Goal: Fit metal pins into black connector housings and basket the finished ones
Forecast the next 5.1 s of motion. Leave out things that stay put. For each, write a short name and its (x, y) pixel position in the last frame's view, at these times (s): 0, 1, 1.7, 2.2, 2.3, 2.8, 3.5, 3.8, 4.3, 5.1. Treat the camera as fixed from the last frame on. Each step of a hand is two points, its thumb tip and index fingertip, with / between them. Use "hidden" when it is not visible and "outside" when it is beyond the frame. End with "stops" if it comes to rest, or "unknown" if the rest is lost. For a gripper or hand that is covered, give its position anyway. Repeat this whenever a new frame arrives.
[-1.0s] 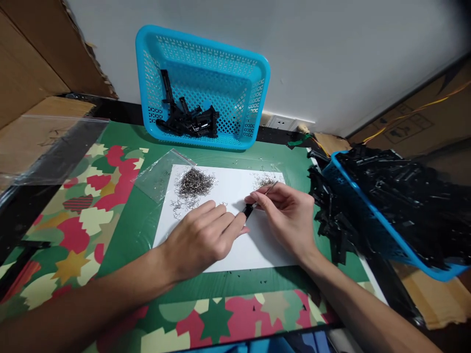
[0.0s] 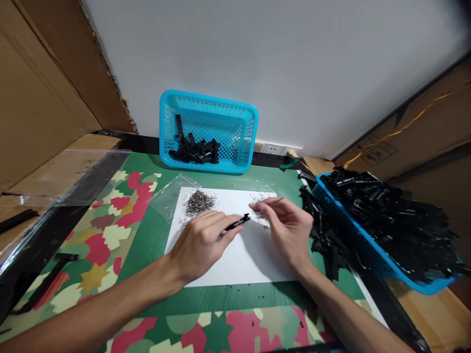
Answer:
black connector housing: (237, 224) (219, 195) (225, 196) (239, 206) (239, 207) (238, 209) (242, 219) (237, 201) (243, 211) (241, 210)
thin metal rod tool: (250, 217) (226, 233) (227, 237) (235, 233) (237, 232) (248, 226) (241, 241) (279, 243) (270, 261) (257, 259)
left hand: (238, 227)/(241, 221) (217, 199)/(220, 198) (224, 205)/(232, 204) (236, 223)/(243, 221) (237, 223)/(244, 222) (234, 213)/(234, 229) (235, 218)/(230, 237) (231, 214)/(239, 211) (239, 227)/(238, 203) (238, 225)/(239, 211)
right hand: (261, 205)/(261, 209) (233, 234)/(227, 240) (229, 239)/(225, 244) (245, 213)/(245, 216) (242, 214)/(243, 216) (245, 225)/(237, 217) (246, 230)/(237, 229) (253, 220)/(248, 220) (249, 227)/(244, 230) (251, 233)/(239, 226)

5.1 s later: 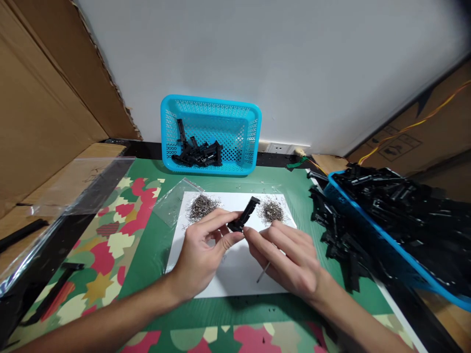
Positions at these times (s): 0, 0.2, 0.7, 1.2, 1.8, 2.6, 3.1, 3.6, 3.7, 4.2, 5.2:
black connector housing: (245, 216) (245, 216) (247, 215) (250, 220) (247, 233) (243, 238) (242, 241) (256, 225) (257, 227) (323, 238) hidden
thin metal rod tool: (263, 271) (265, 273) (270, 265) (277, 249) hidden hidden hidden hidden hidden hidden hidden
left hand: (242, 232)/(243, 217) (243, 234)/(244, 217) (240, 229)/(249, 216) (241, 234)/(242, 218) (239, 239)/(240, 240) (239, 240)/(237, 246) (237, 241)/(238, 247) (236, 229)/(240, 220) (236, 230)/(241, 221) (240, 236)/(250, 227) (239, 244)/(248, 244)
right hand: (256, 241)/(242, 233) (259, 240)/(242, 234) (259, 233)/(244, 229) (258, 226)/(249, 226) (261, 218)/(243, 209) (245, 224)/(248, 232) (244, 229)/(245, 242) (279, 214)/(266, 210) (273, 228)/(265, 221) (330, 244)/(319, 242) (218, 156)/(222, 151)

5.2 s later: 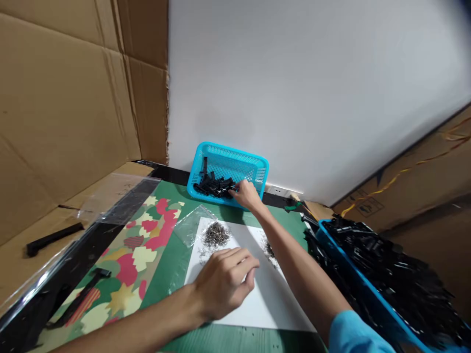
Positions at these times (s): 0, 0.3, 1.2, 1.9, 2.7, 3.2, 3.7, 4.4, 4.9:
black connector housing: hidden hidden (244, 225) (243, 231) (243, 233) (251, 257) (254, 275) (253, 274) (256, 278)
thin metal rod tool: hidden hidden (248, 279) (240, 284) (241, 276) (273, 255) hidden hidden hidden
left hand: (252, 270)/(259, 271) (246, 256)/(254, 252) (239, 230)/(240, 227) (242, 233)/(245, 229) (241, 233)/(244, 230) (245, 235)/(248, 252) (250, 246)/(252, 272) (251, 247)/(256, 269) (254, 251)/(269, 263)

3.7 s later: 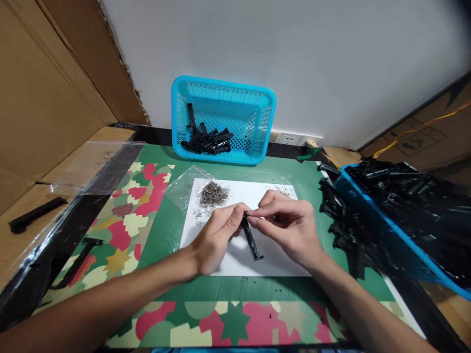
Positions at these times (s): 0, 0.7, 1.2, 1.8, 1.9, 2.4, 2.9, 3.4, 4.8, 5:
black connector housing: (250, 236) (250, 235) (252, 240) (252, 240) (254, 242) (250, 241) (253, 238) (255, 235) (261, 220) (258, 219)
thin metal rod tool: hidden hidden hidden hidden hidden hidden hidden hidden (281, 203) (263, 204)
left hand: (245, 206)/(250, 232) (246, 206)/(255, 228) (249, 211)/(270, 222) (248, 211)/(264, 223) (249, 211)/(265, 225) (249, 211)/(266, 225) (249, 211)/(266, 218) (248, 211)/(257, 224) (252, 227)/(256, 220) (251, 228)/(252, 225)
right hand: (251, 221)/(250, 217) (252, 217)/(248, 216) (255, 220)/(254, 224) (257, 224)/(254, 228) (257, 222)/(254, 225) (255, 221)/(254, 222) (259, 219)/(257, 224) (257, 220)/(255, 226) (270, 200)/(258, 198) (269, 200)/(264, 205)

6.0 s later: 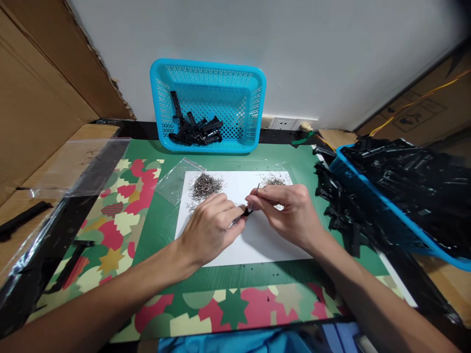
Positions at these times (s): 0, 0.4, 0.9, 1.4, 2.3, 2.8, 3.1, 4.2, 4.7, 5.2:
black connector housing: (245, 213) (244, 212) (243, 213) (243, 213) (246, 212) (244, 213) (243, 213) (222, 168) (233, 175) (242, 185)
thin metal rod tool: (256, 194) (255, 193) (251, 200) (253, 202) (252, 201) (252, 203) (254, 203) hidden hidden hidden
left hand: (244, 217)/(244, 217) (243, 215)/(242, 219) (244, 215)/(242, 219) (243, 215)/(243, 218) (243, 215)/(242, 219) (244, 217)/(244, 217) (243, 216)/(244, 218) (223, 179)/(218, 172) (235, 191)/(233, 187) (239, 192)/(242, 193)
right hand: (250, 197)/(253, 210) (248, 200)/(247, 200) (251, 196)/(249, 206) (256, 193)/(252, 203) (257, 191)/(250, 203) (258, 196)/(251, 209) (263, 191)/(252, 202) (241, 203)/(237, 206) (249, 188)/(250, 196) (247, 190)/(248, 196)

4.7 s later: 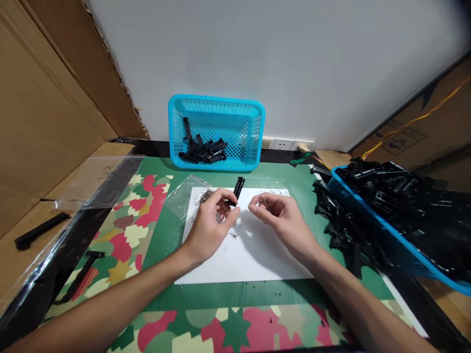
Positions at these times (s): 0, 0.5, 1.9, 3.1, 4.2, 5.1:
black connector housing: (236, 192) (245, 202) (241, 209) (243, 203) (248, 205) (249, 208)
left hand: (239, 207)/(236, 203) (242, 208)/(245, 210) (239, 208)/(239, 216) (237, 215)/(245, 214) (242, 220)/(250, 218) (243, 219)/(248, 218)
right hand: (251, 205)/(252, 213) (250, 207)/(250, 212) (260, 207)/(258, 209) (272, 211)/(271, 212) (271, 217)/(270, 221) (253, 220)/(254, 219)

